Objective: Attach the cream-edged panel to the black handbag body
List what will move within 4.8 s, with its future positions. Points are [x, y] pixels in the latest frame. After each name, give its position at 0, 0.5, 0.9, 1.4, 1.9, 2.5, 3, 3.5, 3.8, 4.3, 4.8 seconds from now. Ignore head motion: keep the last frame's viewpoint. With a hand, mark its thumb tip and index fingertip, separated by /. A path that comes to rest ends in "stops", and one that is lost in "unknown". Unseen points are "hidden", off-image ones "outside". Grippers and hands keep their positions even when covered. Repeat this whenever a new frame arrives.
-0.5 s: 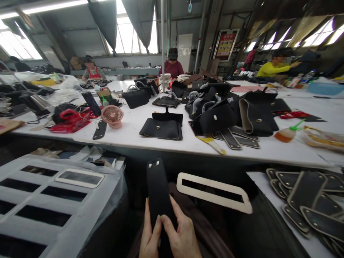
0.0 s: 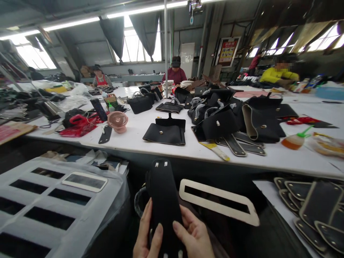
black handbag body: [161, 214] [161, 208] [155, 208] [160, 214] [158, 215] [160, 221] [171, 218] [164, 205] [163, 219] [167, 214] [162, 215]
cream-edged black panel: [166, 208] [160, 205] [158, 204] [162, 210] [162, 210] [165, 215] [165, 218] [164, 222] [161, 216] [162, 209] [161, 210]
left hand: [156, 221]/[151, 202] [138, 180]/[155, 169] [138, 187]/[159, 175] [142, 191]/[166, 189] [144, 187]/[166, 192] [146, 194]/[169, 201] [163, 194]/[174, 202] [155, 183]/[163, 189] [144, 180]/[161, 185] [152, 180]/[160, 177] [154, 180]/[156, 177]
right hand: [173, 222]/[169, 205] [176, 208]/[176, 185] [171, 186]/[165, 185] [174, 201]/[165, 204] [173, 194]/[171, 193] [175, 209]/[170, 217] unknown

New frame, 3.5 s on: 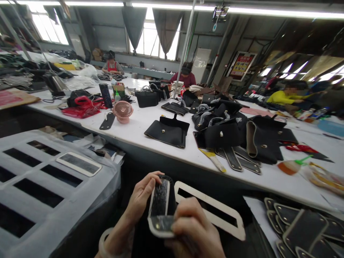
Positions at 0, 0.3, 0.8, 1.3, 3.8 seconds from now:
black handbag body: [160, 202] [157, 216] [161, 211] [156, 212] [159, 204]
cream-edged black panel: [161, 219] [155, 212] [157, 206] [156, 207] [157, 201]
left hand: [155, 179]/[161, 186] [144, 174]/[159, 182] [152, 176]/[159, 174] [153, 176]/[155, 174] [147, 194]/[149, 188]
right hand: [170, 225]/[171, 215] [168, 200]/[169, 199] [168, 207]/[170, 217] [167, 205]/[170, 215] [170, 191]/[167, 196]

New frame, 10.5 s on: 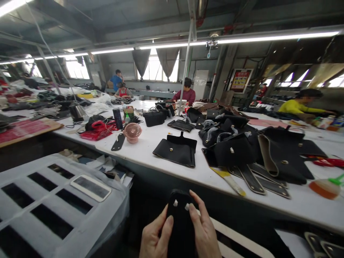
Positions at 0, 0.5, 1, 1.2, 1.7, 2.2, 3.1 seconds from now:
black handbag body: [181, 229] [181, 226] [180, 227] [178, 228] [177, 233] [174, 231] [178, 237]
cream-edged black panel: [181, 226] [181, 227] [180, 231] [178, 232] [176, 235] [173, 228] [178, 231]
left hand: [171, 217]/[172, 202] [174, 214]/[174, 196] [173, 213]/[175, 198] [172, 211]/[174, 200] [167, 217]/[171, 202] [166, 205]/[169, 198] [174, 206]/[172, 200]

